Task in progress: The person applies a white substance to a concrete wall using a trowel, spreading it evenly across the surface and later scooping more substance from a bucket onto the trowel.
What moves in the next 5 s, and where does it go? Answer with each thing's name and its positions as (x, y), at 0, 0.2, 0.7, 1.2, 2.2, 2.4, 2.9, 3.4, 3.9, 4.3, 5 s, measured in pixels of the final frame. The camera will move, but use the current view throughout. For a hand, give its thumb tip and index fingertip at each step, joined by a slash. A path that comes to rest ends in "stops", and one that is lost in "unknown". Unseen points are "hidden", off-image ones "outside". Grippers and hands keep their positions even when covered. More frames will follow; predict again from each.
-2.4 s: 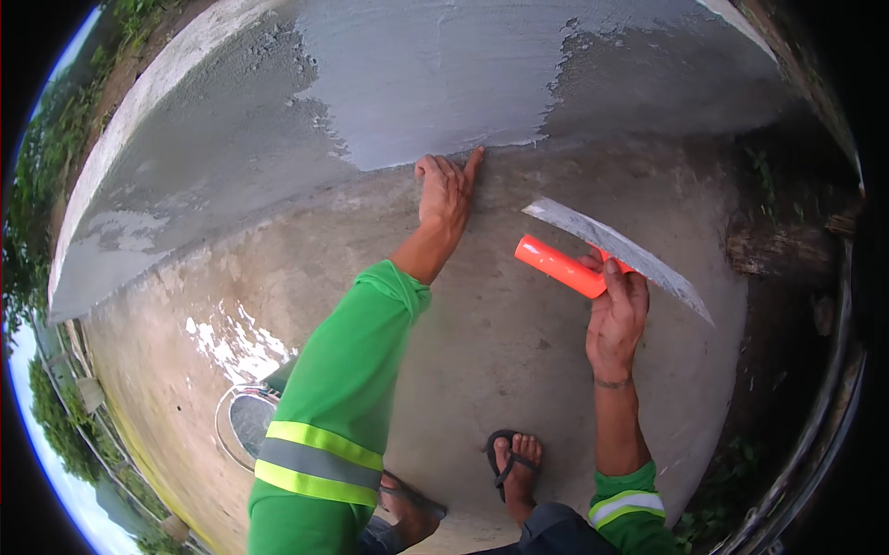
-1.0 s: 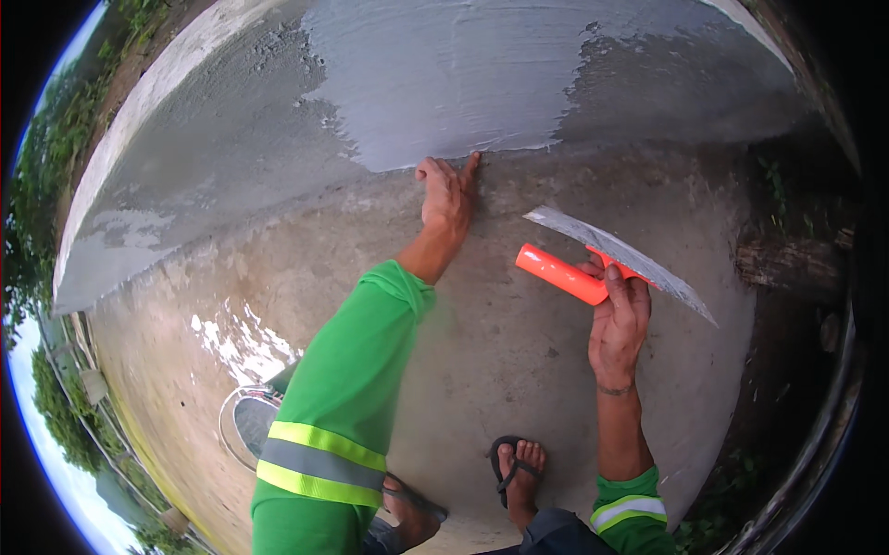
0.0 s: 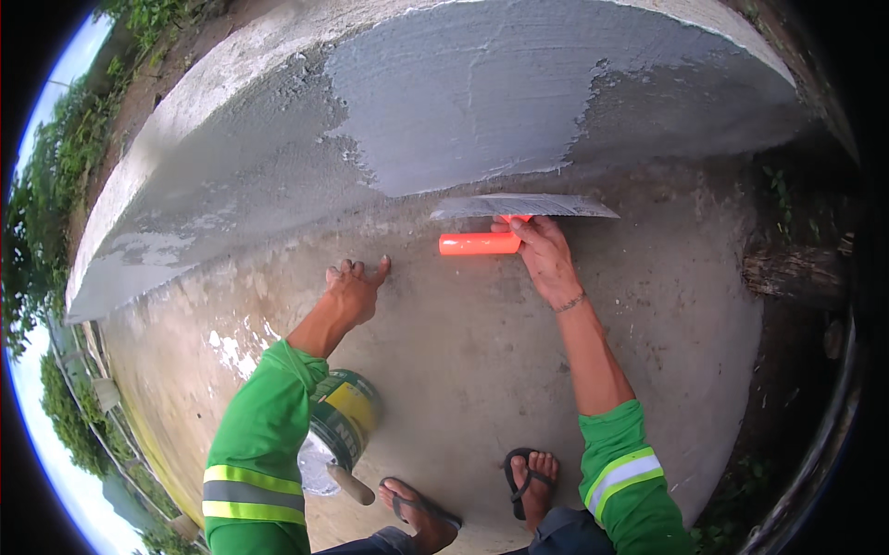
orange-handled finishing trowel: (517, 221) (507, 204) (508, 183) (507, 211) outside (553, 148) (527, 198) (567, 105) (631, 71) (492, 217) (474, 150)
left hand: (368, 298)/(382, 260) (369, 303)/(387, 262) (366, 304)/(389, 263) (380, 313)/(387, 262) (403, 298)/(400, 285) (367, 294)/(361, 281) (136, 409)/(144, 415) (236, 514)/(231, 513) (144, 415)/(155, 428) (194, 482)/(196, 484) (307, 535)/(311, 537)
right hand: (517, 222)/(509, 213) (510, 200)/(501, 194) (508, 179)/(498, 172) (522, 224)/(514, 188) outside (571, 157)/(551, 144) (527, 192)/(516, 184) (580, 100)/(551, 97) (677, 80)/(616, 45) (489, 221)/(479, 208) (479, 149)/(464, 147)

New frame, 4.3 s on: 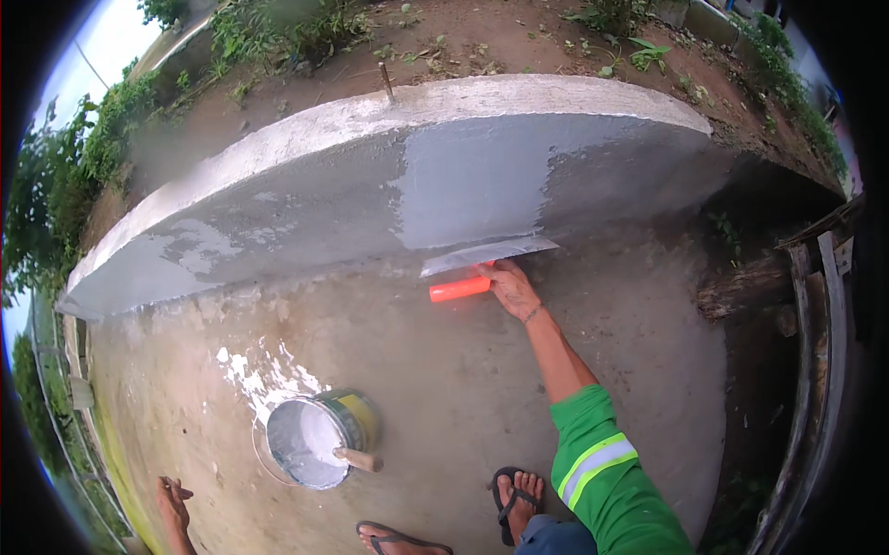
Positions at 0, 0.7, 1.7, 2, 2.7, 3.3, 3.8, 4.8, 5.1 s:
orange-handled finishing trowel: (485, 265) (476, 211) (488, 243) (435, 289) (436, 260) (395, 152) (182, 332) (237, 439) (250, 434)
pointed wooden-handled trowel: (349, 456) (349, 456) (349, 456) (349, 456) (349, 456) (349, 456) (349, 456) (310, 452) (302, 443)
left hand: (173, 480)/(174, 484) outside (313, 532)/(314, 534) (298, 547)/(298, 548) outside (253, 541)/(254, 545) (199, 476)/(166, 440) (271, 455)/(265, 441) (285, 455)/(285, 447)
right hand: (482, 266)/(475, 258) (479, 209)/(469, 209) (489, 270)/(482, 230) (433, 297)/(425, 282) (435, 257)/(429, 253) (399, 140)/(385, 142) (178, 359)/(188, 351) (336, 453)/(335, 444) (336, 443)/(337, 442)

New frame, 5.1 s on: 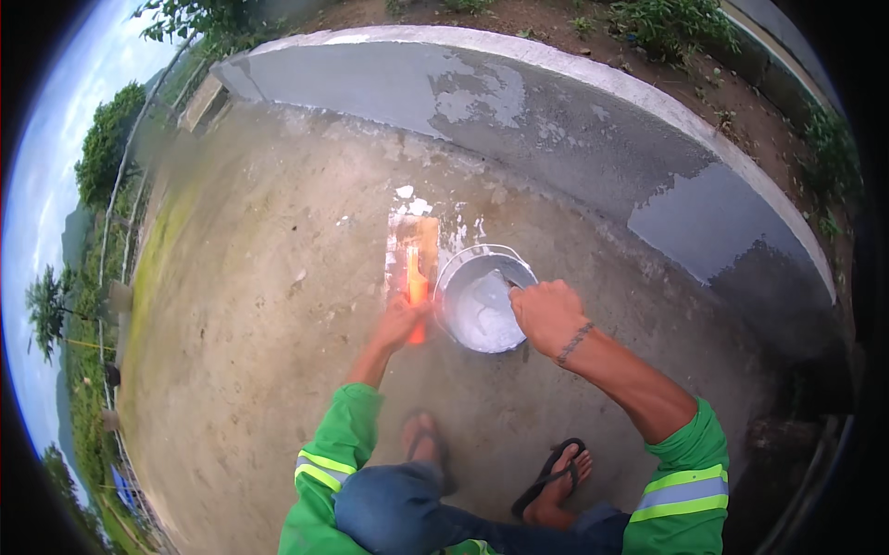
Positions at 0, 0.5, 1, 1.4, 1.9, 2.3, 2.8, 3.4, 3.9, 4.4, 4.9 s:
orange-handled finishing trowel: (413, 264) (454, 254) (467, 247) (504, 248) (494, 250) (495, 248) (497, 253) (493, 246) (484, 243) stops
green and yellow bucket: (488, 301) (533, 306) (544, 308) (562, 319) (561, 323) (556, 324) (560, 328) (562, 325) (560, 319) (558, 315) (555, 313)
pointed wooden-handled trowel: (500, 296) (549, 300) (552, 298) (584, 302) (587, 322) (568, 315) (572, 330) (577, 318) (583, 315) (578, 327) (567, 347)
left hand: (433, 302)/(433, 297) (473, 302)/(474, 281) (485, 300)/(486, 278) (512, 306)/(517, 283) (504, 313)/(513, 286) (490, 314)/(504, 285) (498, 320)/(508, 292) (498, 317)/(506, 291) (499, 315)/(502, 288) (507, 312)/(506, 287) (518, 313)/(514, 286)
right hand: (533, 314)/(530, 314) (585, 335)/(588, 325) (581, 340)/(582, 331) (592, 344)/(595, 340) (609, 353)/(609, 350) (583, 359)/(586, 349) (601, 364)/(604, 357) (603, 353)/(603, 349) (609, 341)/(610, 333) (602, 353)/(595, 344) (586, 369)/(582, 365)

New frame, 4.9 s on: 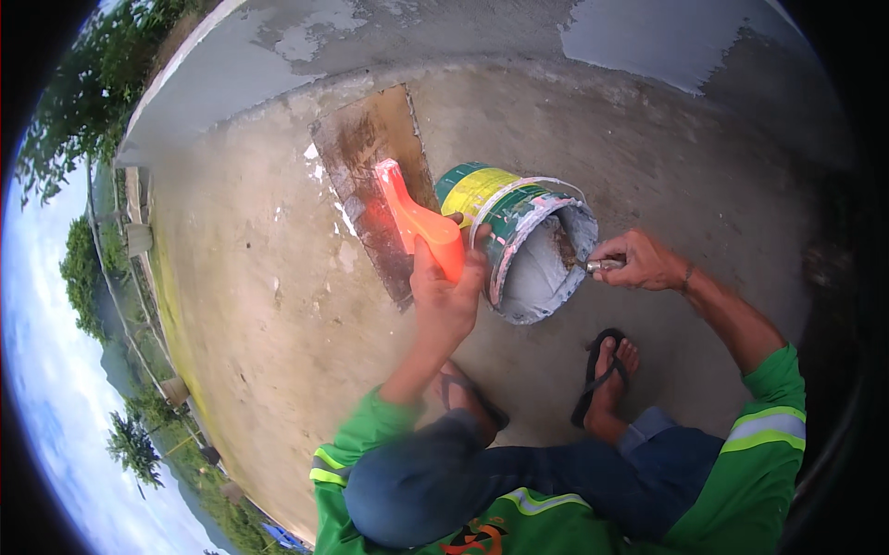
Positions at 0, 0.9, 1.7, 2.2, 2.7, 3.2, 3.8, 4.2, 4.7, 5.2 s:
orange-handled finishing trowel: (388, 191) (383, 192) (368, 200) (345, 304) (335, 303) (394, 252) (369, 230) (372, 221) (378, 215) (373, 208)
green and yellow bucket: (520, 241) (509, 251) (516, 205) (456, 259) stops
pointed wooden-handled trowel: (567, 254) (568, 269) (556, 204) (521, 214) (518, 214) (347, 247) (270, 252) (255, 245) (266, 238) (234, 149)
left hand: (474, 253)/(455, 219) (467, 246)/(447, 212) (439, 223)/(419, 201) (359, 322)/(354, 325) (328, 340)/(334, 315) (394, 227)/(418, 192) (360, 217)/(383, 180) (370, 207)/(393, 171) (381, 202)/(401, 168) (367, 208)/(387, 176)
right hand: (602, 276)/(596, 269) (609, 287)/(603, 291) (639, 212)/(634, 217) (616, 213)/(613, 216) (625, 216)/(618, 221) (531, 348)/(497, 291) (465, 366)/(380, 319) (442, 363)/(357, 320) (449, 338)/(373, 288) (463, 342)/(410, 239)

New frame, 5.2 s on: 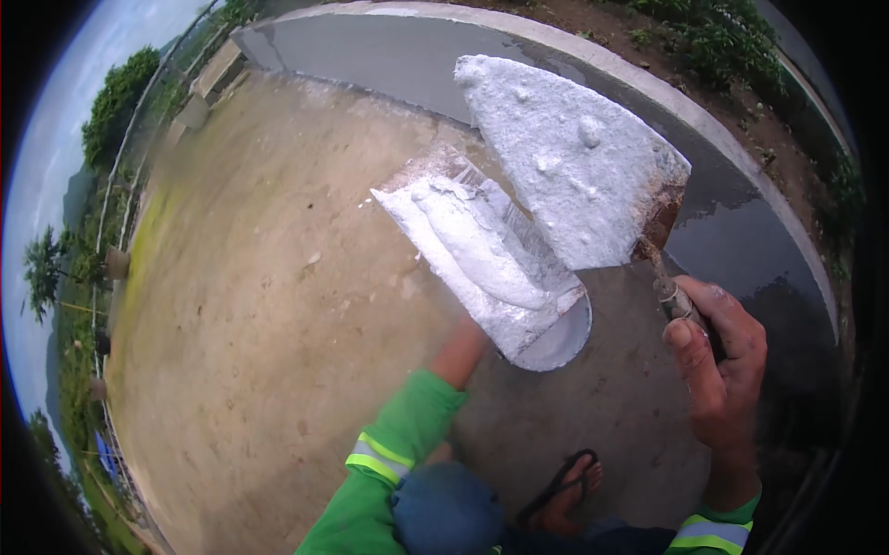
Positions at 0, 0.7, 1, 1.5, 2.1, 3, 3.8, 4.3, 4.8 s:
orange-handled finishing trowel: (479, 255) (457, 231) (640, 274) (672, 320) (653, 318) hidden (700, 408) (712, 353) (721, 333)
pointed wooden-handled trowel: (594, 180) (547, 331) (597, 358) stops
left hand: (480, 252)/(503, 240) (454, 216)/(480, 209) (662, 308)/(662, 278) (675, 339)/(676, 330) (658, 333)/(667, 323) unknown
right hand: (675, 330)/(680, 287) (584, 336)/(582, 337) (725, 302)/(718, 272) (765, 354)/(756, 314) (770, 389)/(771, 342) (688, 384)/(706, 356) (692, 427)/(709, 406) (708, 362)/(709, 352) (723, 338)/(718, 332)

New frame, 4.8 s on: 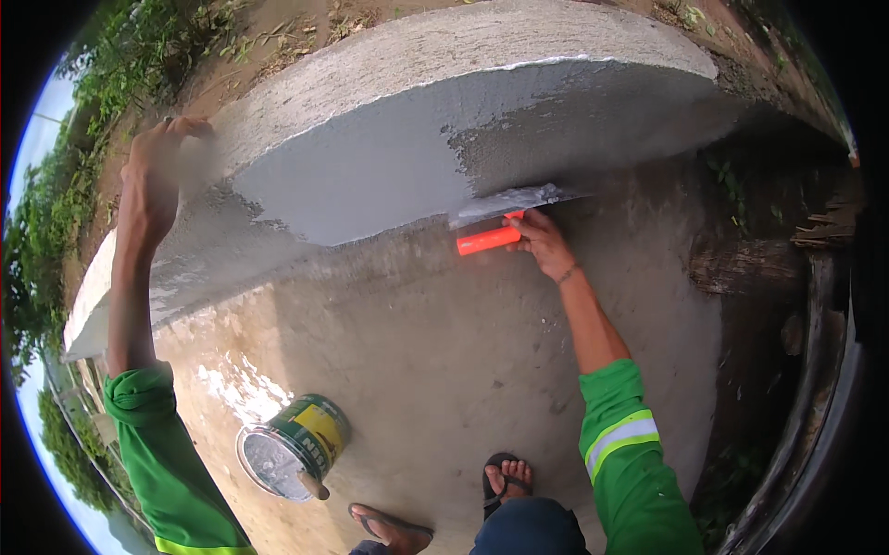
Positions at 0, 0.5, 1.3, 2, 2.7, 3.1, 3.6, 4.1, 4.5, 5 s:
orange-handled finishing trowel: (511, 214) (524, 181) (556, 213) (519, 233) (536, 229) (526, 208) (582, 182) (493, 220) (503, 178) (543, 191)
left hand: (181, 123)/(199, 134) (191, 126)/(206, 139) (190, 103)/(207, 107) (183, 102)/(198, 89) (189, 96)/(214, 82) (186, 95)/(213, 83) (190, 87)/(213, 77) (189, 86)/(211, 77) (194, 86)/(210, 75) (202, 87)/(215, 76)
right hand: (516, 221)/(509, 213) (530, 186)/(518, 183) (552, 218)/(547, 205) (511, 246)/(508, 225) (541, 232)/(535, 222) (534, 210)/(525, 203) (591, 200)/(584, 163) (493, 224)/(486, 216) (511, 178)/(498, 171) (542, 192)/(546, 186)

